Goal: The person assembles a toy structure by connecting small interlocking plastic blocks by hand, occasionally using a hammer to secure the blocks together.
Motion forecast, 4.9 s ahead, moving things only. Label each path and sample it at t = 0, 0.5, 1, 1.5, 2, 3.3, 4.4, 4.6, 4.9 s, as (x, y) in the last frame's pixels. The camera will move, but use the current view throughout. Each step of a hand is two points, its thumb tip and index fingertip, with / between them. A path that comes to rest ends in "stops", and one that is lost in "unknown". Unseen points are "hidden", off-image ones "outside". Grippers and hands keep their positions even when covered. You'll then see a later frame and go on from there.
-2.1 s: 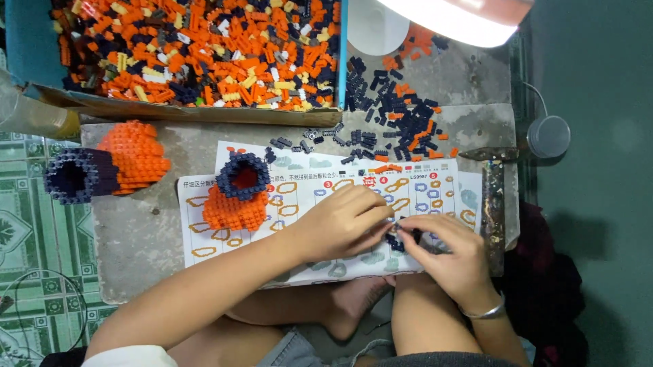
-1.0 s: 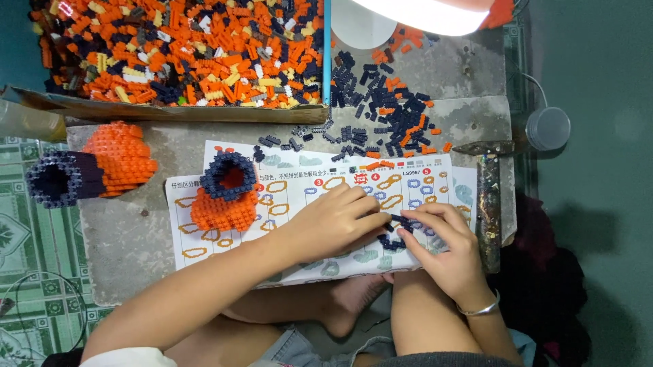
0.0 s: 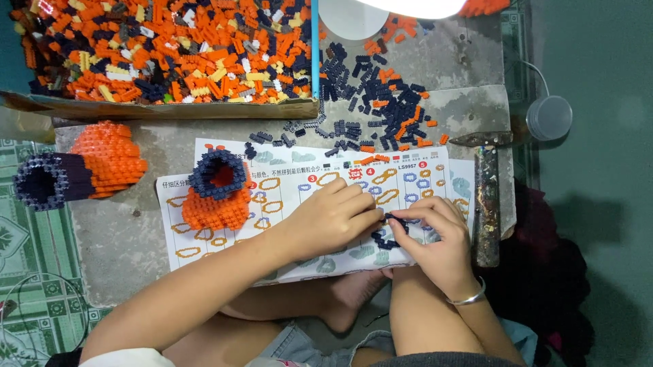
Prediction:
navy block ring: (389, 232) (387, 231) (394, 208) stops
left hand: (380, 217)/(377, 212) (383, 221)/(374, 219) (376, 214)/(372, 207) (378, 227)/(385, 201) (363, 224)/(374, 209) (377, 222)/(379, 212) stops
right hand: (395, 220)/(394, 213) (392, 231)/(392, 208) (398, 222)/(390, 196) (405, 240)/(401, 224) (406, 261)/(388, 238) (394, 223)/(393, 224) stops

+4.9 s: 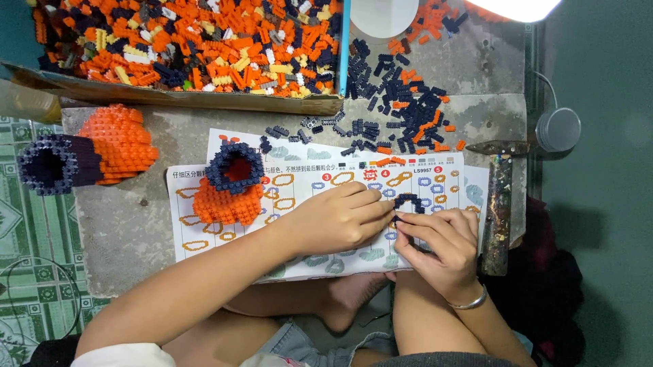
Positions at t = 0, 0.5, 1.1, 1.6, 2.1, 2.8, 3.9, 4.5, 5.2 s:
left hand: (388, 224)/(387, 213) (376, 226)/(387, 213) (382, 227)/(378, 224) (391, 223)/(385, 215) stops
right hand: (400, 225)/(399, 228) (401, 234)/(399, 227) (302, 146)/(302, 133) (421, 209)/(415, 203) (413, 237)/(414, 222) (404, 231)/(403, 232) stops

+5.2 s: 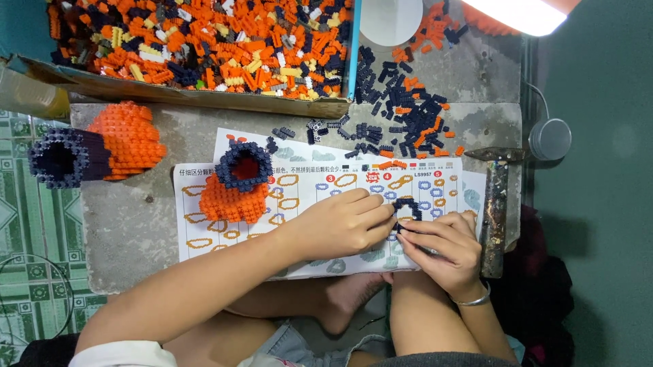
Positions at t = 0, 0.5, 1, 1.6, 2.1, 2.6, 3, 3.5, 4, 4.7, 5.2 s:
navy block ring: (406, 216) (406, 216) (405, 215) (406, 215) (405, 214) (406, 214) (408, 216) (405, 226) stops
left hand: (389, 226)/(386, 220) (389, 226)/(386, 220) (390, 225)/(387, 220) (377, 226)/(384, 220) (378, 226)/(385, 218) (379, 226)/(385, 218) (379, 226)/(388, 217) (386, 234)/(389, 217) (383, 230)/(395, 219) (375, 223)/(381, 212) (375, 223)/(381, 213)
right hand: (403, 234)/(403, 236) (403, 234)/(402, 236) (402, 234)/(402, 236) (401, 240)/(402, 235) (405, 238)/(406, 230) (404, 238)/(403, 227) (404, 239)/(406, 223) (396, 252)/(401, 231) (404, 248)/(423, 214) (399, 252)/(412, 210) (401, 254)/(408, 208)

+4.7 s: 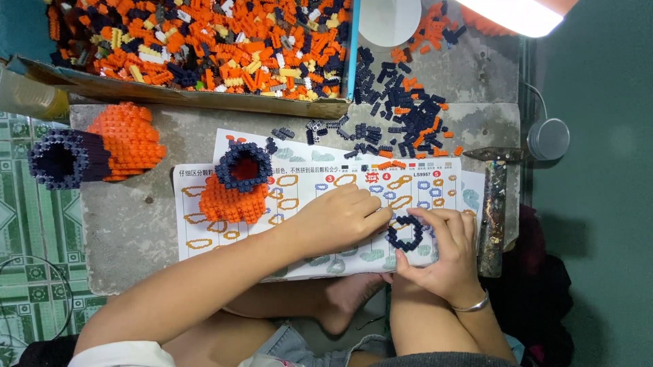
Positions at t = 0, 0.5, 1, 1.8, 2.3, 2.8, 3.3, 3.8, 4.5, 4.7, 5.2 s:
left hand: (375, 223)/(380, 212) (375, 223)/(380, 213) (378, 216)/(389, 200) (365, 169)/(359, 134) (354, 161)/(351, 134) (382, 210)/(376, 202) (380, 216)/(367, 213) stops
right hand: (399, 253)/(412, 210) (400, 254)/(407, 209) (396, 249)/(417, 209) (392, 246)/(411, 211) (399, 251)/(417, 201) (390, 104)/(385, 90) (401, 93)/(382, 89) (425, 95)/(385, 97) (419, 87)/(381, 77) (400, 74)/(358, 52) (362, 139)/(334, 127)

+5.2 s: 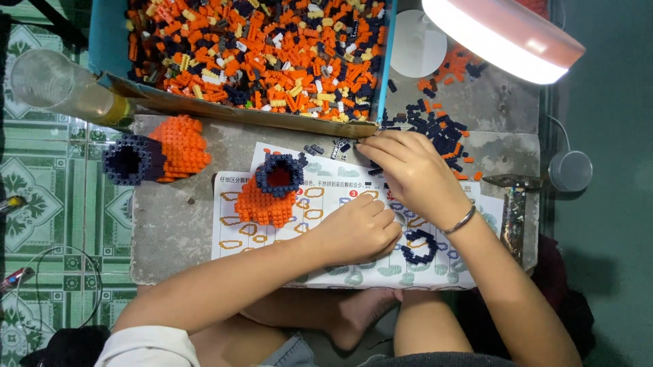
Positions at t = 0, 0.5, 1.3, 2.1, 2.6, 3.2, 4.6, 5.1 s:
small navy block: hidden hidden hidden hidden (421, 227) (411, 233) hidden (441, 242)
left hand: (398, 233)/(388, 227) (395, 230)/(391, 221) (395, 231)/(390, 223) (394, 226)/(384, 224) (405, 229)/(404, 220) (396, 251)/(415, 242) (393, 254)/(405, 226) (390, 240)/(410, 230)
right hand: (385, 158)/(361, 147) (343, 143)/(340, 143) (362, 156)/(356, 146) (360, 154)/(357, 149) (425, 234)/(425, 216) (416, 257)/(421, 234) (412, 257)/(411, 248) (446, 257)/(449, 240)

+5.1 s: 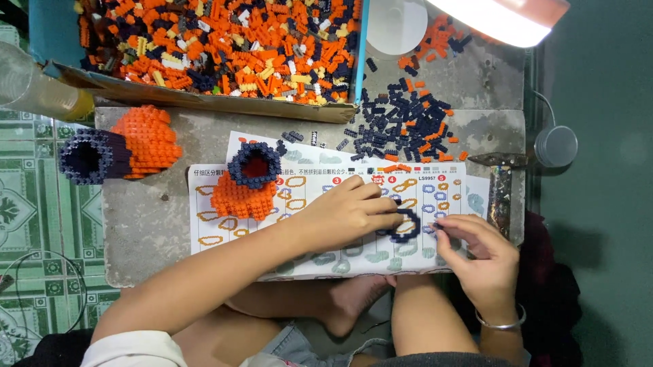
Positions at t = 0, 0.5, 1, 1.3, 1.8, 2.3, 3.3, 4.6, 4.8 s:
small navy block: (434, 226) (432, 224) (407, 232) (401, 232) (394, 231) (393, 231) hidden hidden hidden
left hand: (380, 226)/(401, 215) (385, 232)/(389, 220) (384, 233)/(391, 222) (387, 231)/(392, 214) (387, 232)/(390, 217) (386, 232)/(390, 217) (386, 208)/(366, 220) (382, 232)/(391, 220) (384, 234)/(390, 223)
right hand: (439, 241)/(442, 224) (432, 237)/(440, 220) (413, 246)/(415, 232) (407, 243)/(409, 231) (403, 242)/(403, 230) (401, 241)/(404, 233) (502, 243)/(503, 225) (404, 241)/(402, 223) (403, 243)/(401, 226)

